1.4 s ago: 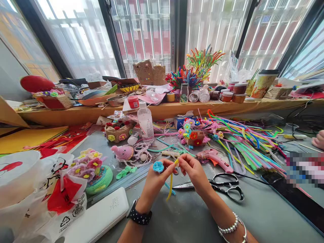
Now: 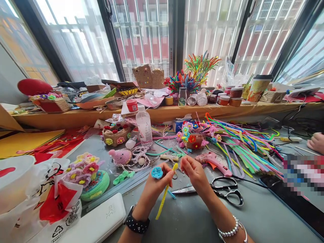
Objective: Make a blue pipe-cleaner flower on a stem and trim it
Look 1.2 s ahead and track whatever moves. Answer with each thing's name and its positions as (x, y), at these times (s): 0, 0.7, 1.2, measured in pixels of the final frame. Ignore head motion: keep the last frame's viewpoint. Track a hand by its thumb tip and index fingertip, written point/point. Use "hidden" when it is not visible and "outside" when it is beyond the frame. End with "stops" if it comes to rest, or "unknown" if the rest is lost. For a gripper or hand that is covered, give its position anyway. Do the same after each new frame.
blue pipe-cleaner flower with stem: (157, 173) (161, 174) (144, 166)
yellow pipe cleaner: (166, 192) (174, 188) (154, 178)
left hand: (176, 170)/(172, 176) (179, 171)/(175, 176) (161, 161)/(160, 168)
right hand: (183, 159)/(182, 170) (180, 161)/(180, 171) (231, 191)/(218, 186)

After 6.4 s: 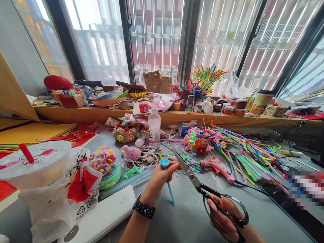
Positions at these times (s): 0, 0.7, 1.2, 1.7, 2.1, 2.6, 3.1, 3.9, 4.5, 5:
blue pipe-cleaner flower with stem: (165, 163) (163, 163) (165, 166) (167, 165) (167, 165) (166, 164) (166, 165) (167, 165) (170, 167) (171, 171)
small yellow pipe-cleaner bud: hidden (179, 162) (183, 166) (181, 166) (181, 166) (181, 165) (181, 165) (181, 165) (184, 168) (184, 165)
large black-handled scissors: (200, 187) (207, 188) (212, 189) (240, 201) stops
left hand: (180, 163)/(182, 167) (180, 163)/(180, 164) (183, 166)/(183, 169) (181, 166)/(181, 173) (182, 165)/(181, 172) (181, 162)/(180, 171) (182, 165)/(181, 168) (182, 164)/(181, 171) (184, 167)/(181, 173) (183, 167)/(183, 164)

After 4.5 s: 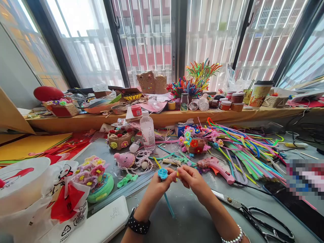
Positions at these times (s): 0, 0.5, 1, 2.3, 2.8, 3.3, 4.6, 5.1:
blue pipe-cleaner flower with stem: (163, 174) (164, 179) (163, 178) (161, 177) (161, 178) (150, 173) (146, 174) (147, 174)
small yellow pipe-cleaner bud: (177, 174) (177, 171) (176, 170) (177, 168) (177, 167) (172, 167) (165, 164) (165, 164)
small silver scissors: (181, 174) (181, 174) (181, 174) (181, 174) (181, 174) (180, 171) (171, 176) (171, 177)
left hand: (177, 173)/(175, 179) (176, 174)/(176, 170) (176, 173)/(176, 172) (174, 171)/(176, 169) (174, 171)/(176, 168) (169, 167)/(167, 166) (164, 165)/(163, 164) (164, 165)/(163, 165)
right hand: (178, 168)/(181, 179) (179, 168)/(178, 179) (179, 169)/(178, 180) (177, 168)/(177, 173) (181, 165)/(178, 171) (185, 174)/(185, 171) (164, 188)/(173, 186) (165, 186)/(174, 185)

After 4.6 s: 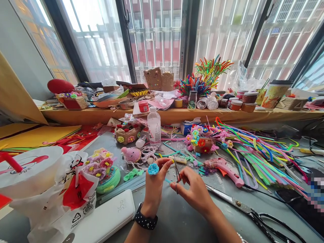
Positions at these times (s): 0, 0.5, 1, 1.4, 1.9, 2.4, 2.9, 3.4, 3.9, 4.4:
right hand: (171, 184)/(180, 183) (172, 183)/(181, 183) (173, 181)/(183, 184) (175, 178)/(184, 186) (171, 183)/(180, 187) (172, 182)/(180, 187) (172, 183)/(182, 188) (173, 182)/(184, 189) (173, 184)/(185, 189) (176, 176)/(186, 187)

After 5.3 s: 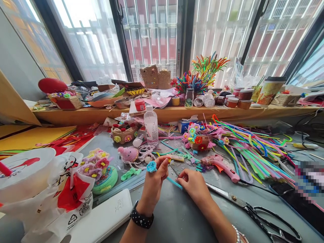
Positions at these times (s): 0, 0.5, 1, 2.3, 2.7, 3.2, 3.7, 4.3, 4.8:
blue pipe-cleaner flower with stem: (151, 167) (152, 166) (160, 166) (176, 170) (178, 172) (161, 160) (160, 159) (163, 156) (166, 158)
small yellow pipe-cleaner bud: (169, 159) (169, 162) (175, 167) (183, 165) (180, 171) (176, 177) (177, 183) (179, 186) (179, 186)
small silver scissors: (176, 175) (178, 168) stops
left hand: (168, 160)/(170, 158) (169, 160)/(170, 162) (177, 165)/(171, 168) (184, 171)/(189, 179) (186, 176)/(186, 190) (169, 159)/(166, 166) (166, 158)/(167, 160) (169, 158)/(173, 161) (171, 161)/(175, 162)
right hand: (179, 179)/(178, 181) (181, 167)/(179, 171) (180, 168)/(176, 172) (187, 165)/(185, 166) (185, 169)/(182, 170) (179, 173)/(178, 178) (179, 178)/(177, 181) (218, 168)/(225, 164) (220, 168)/(223, 167)

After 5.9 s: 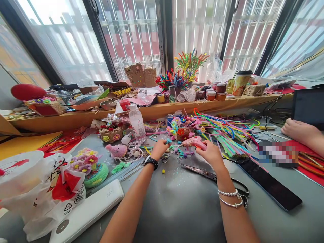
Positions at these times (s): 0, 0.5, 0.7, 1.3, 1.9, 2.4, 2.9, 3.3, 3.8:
blue pipe-cleaner flower with stem: (169, 142) (168, 142) (171, 139) (180, 148) (166, 144) (144, 139) (160, 147) (163, 148) (165, 149)
pink hot glue gun: (195, 142) (200, 138) (201, 136) (200, 139) (200, 137) (196, 139) (189, 136) (187, 137) (185, 137)
left hand: (171, 142)/(170, 141) (171, 143)/(170, 141) (172, 141)/(172, 143) (191, 142)/(190, 142) (175, 146)/(174, 145) (151, 139)/(154, 142) (159, 151)/(162, 152) (162, 153)/(163, 152) (162, 151)/(164, 150)
right hand: (198, 149)/(200, 145) (201, 144)/(206, 141) (201, 142)/(206, 140) (200, 143)/(205, 142) (201, 143)/(206, 141) (198, 145)/(202, 145) (191, 145)/(197, 139) (189, 146)/(195, 139) (189, 146)/(193, 138)

